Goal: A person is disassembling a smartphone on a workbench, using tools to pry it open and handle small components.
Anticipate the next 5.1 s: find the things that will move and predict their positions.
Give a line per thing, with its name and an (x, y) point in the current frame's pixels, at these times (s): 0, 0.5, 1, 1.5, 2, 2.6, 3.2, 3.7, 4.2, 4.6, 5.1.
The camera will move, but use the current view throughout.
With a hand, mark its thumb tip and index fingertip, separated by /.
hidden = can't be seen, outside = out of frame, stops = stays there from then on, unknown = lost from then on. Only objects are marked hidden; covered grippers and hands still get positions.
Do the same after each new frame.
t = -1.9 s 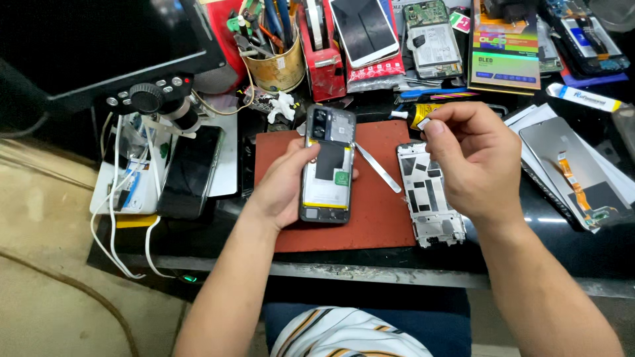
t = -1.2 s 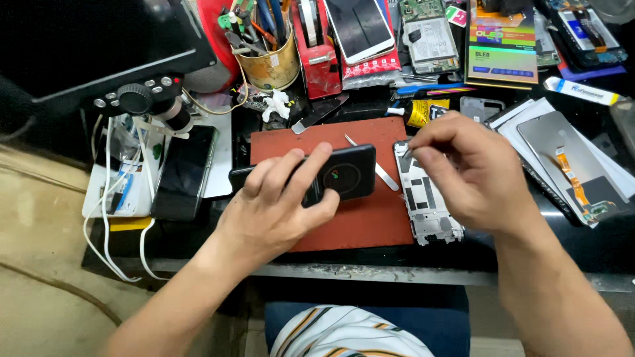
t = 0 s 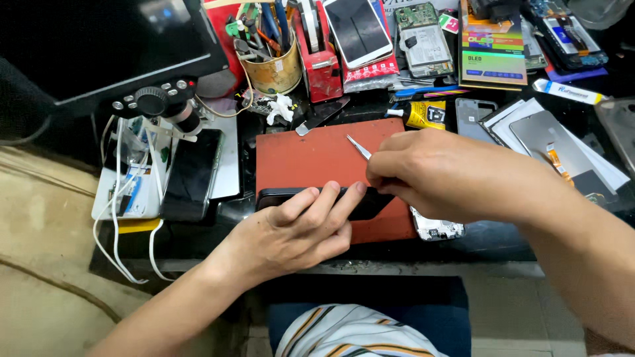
black smartphone with back cover removed: (322, 201) (310, 193) (307, 192) (313, 187) (332, 166) (381, 141) (385, 167) (384, 173) (384, 174) (385, 174) (398, 173)
left hand: (345, 230)/(340, 223) (332, 211)/(330, 215) (323, 210)/(328, 213) (323, 207)/(332, 207) (309, 172)/(320, 149) (343, 183)/(346, 146) (384, 179)/(375, 136) (384, 184)/(372, 147) (382, 183)/(371, 154) (387, 182)/(373, 157) (378, 161)/(378, 135)
right hand: (382, 184)/(389, 189) (364, 185)/(368, 143) (358, 179)/(361, 168) (367, 184)/(364, 137) (362, 165)/(368, 126) (387, 151)/(375, 124) (392, 150)/(366, 136) (389, 158)/(366, 148) (387, 159)/(364, 149) (388, 157)/(366, 150) (392, 157)/(382, 171)

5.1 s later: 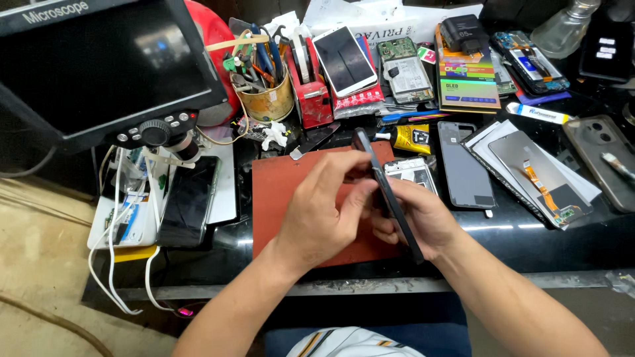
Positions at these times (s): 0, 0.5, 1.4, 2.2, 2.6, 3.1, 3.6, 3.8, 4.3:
black smartphone with back cover removed: (388, 194) (386, 201) (433, 182) (428, 178) (428, 181) (420, 183) (426, 167) stops
left hand: (369, 184)/(367, 161) (360, 179)/(375, 172) (439, 204)/(411, 193) (434, 184)/(425, 181) (415, 171)/(406, 165) (400, 164)/(408, 165) (341, 193)/(361, 193) (352, 184)/(351, 194) (353, 186)/(364, 195)
right hand: (382, 179)/(374, 193) (380, 182)/(366, 202) (437, 184)/(430, 217) (425, 167)/(383, 161) (422, 165)/(396, 181) (422, 159)/(381, 160) (429, 154)/(387, 143) (435, 153)/(385, 144) (436, 153)/(385, 143)

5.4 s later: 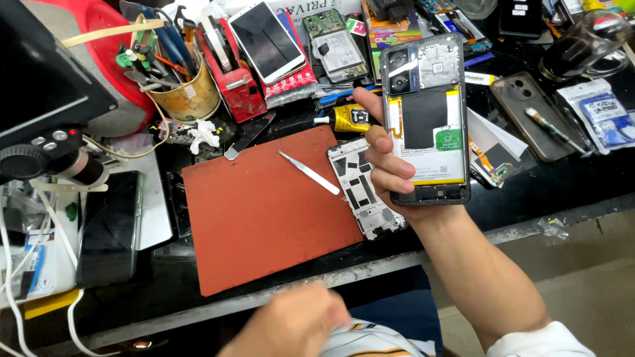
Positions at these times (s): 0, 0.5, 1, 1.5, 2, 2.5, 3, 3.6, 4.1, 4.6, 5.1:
black smartphone with back cover removed: (426, 122) (422, 130) (402, 137) (368, 159) (362, 138) (331, 134) (285, 146) (311, 135) (297, 147) (250, 202) (252, 205)
metal tweezers: (310, 173) (310, 173) (310, 173) (310, 173) (310, 173) (261, 173) (267, 185) (271, 185) (271, 206) stops
right hand: (426, 107)/(359, 95) (425, 115)/(350, 106) (436, 139)/(331, 119) (384, 136)/(303, 139) (402, 98)/(333, 109) (338, 121)/(313, 129) (280, 146)/(283, 100) (306, 138)/(306, 90) (290, 161)/(294, 107) (258, 228)/(243, 169) (264, 232)/(249, 174)

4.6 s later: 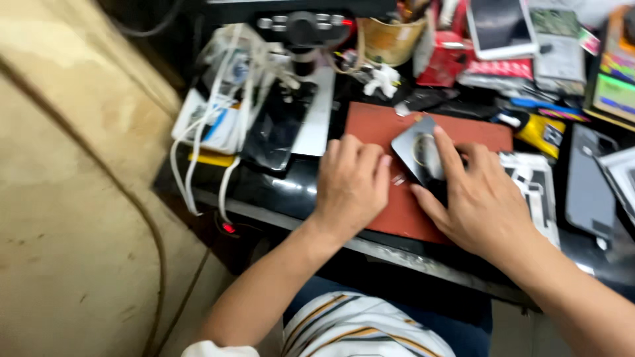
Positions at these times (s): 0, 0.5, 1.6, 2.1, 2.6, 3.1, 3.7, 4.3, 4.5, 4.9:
black smartphone with back cover removed: (432, 164) (423, 167) (434, 178) stops
small clear plastic pouch: hidden hidden hidden (265, 126) (247, 103) (232, 84) hidden hidden hidden hidden
left hand: (386, 160)/(378, 161) (377, 160)/(367, 159) (226, 83)/(234, 68) (257, 111)/(251, 121) (218, 80)/(221, 68) (224, 78)/(225, 64) (222, 47)/(231, 55) (235, 66)/(242, 55) (224, 52)/(239, 52) (267, 45)/(254, 49)
right hand: (415, 190)/(441, 131) (413, 197)/(435, 138) (469, 227)/(497, 178) (442, 221)/(455, 174) (436, 227)/(444, 183) (411, 233)/(416, 183) (440, 240)/(448, 193) (472, 243)/(487, 203) (472, 246)/(490, 206) (465, 260)/(473, 212)

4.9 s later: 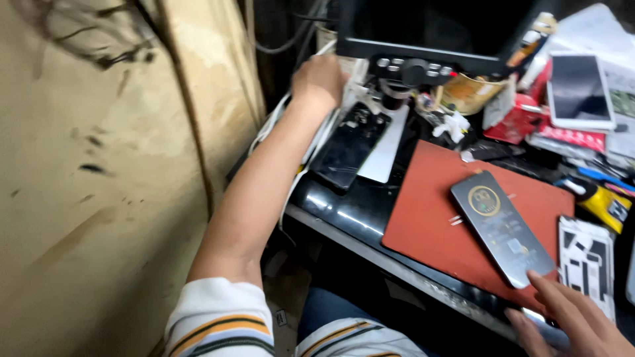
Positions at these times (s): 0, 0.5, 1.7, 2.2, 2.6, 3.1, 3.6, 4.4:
small clear bag of screws: hidden hidden (480, 211) (458, 210) (463, 196) (435, 195) stops
left hand: (347, 77)/(334, 78) (332, 55)/(331, 64) (468, 203)/(472, 196) (467, 201)/(465, 206) (459, 183)/(457, 190) (440, 191)/(435, 189) (435, 191)/(438, 191) (440, 194)/(441, 193)
right hand: (514, 315)/(531, 268) (476, 253)/(514, 196) (503, 205)/(492, 221) (477, 200)/(467, 211) (482, 215)/(485, 194) (499, 212)/(504, 194) (494, 210)/(498, 194) (495, 211)/(499, 196)

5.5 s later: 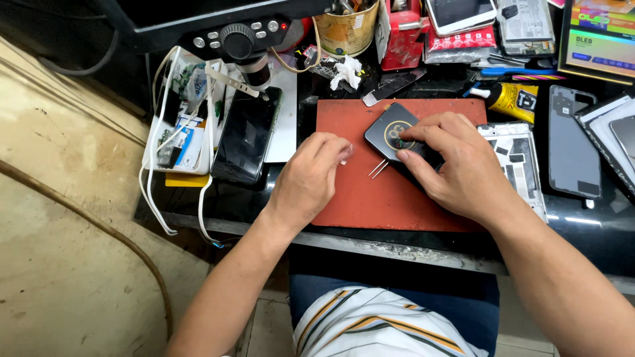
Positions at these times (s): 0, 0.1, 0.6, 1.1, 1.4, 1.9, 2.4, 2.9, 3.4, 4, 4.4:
small clear bag of screws: (344, 155) (343, 155) (343, 154) (339, 150) (337, 153) (339, 143) (334, 138) (335, 136) (357, 124) (345, 150) (318, 147)
small black and silver block: hidden hidden hidden hidden hidden (339, 162) (320, 156) (321, 156) (306, 160) hidden hidden
left hand: (348, 152)/(349, 149) (347, 152)/(346, 149) (343, 150)/(348, 144) (336, 145)/(338, 141) (336, 157)/(338, 138) (332, 164)/(328, 139) (324, 163)/(315, 130) (337, 156)/(332, 147) (313, 162)/(309, 151) (184, 83)/(185, 68) (328, 149)/(325, 124)
right hand: (402, 151)/(401, 134) (402, 150)/(401, 134) (403, 152)/(401, 135) (402, 152)/(400, 136) (390, 157)/(390, 134) (345, 142)/(344, 134) (345, 134)/(343, 125) (346, 127)/(342, 115) (359, 121)/(363, 114) (348, 148)/(349, 144) (333, 152)/(325, 132)

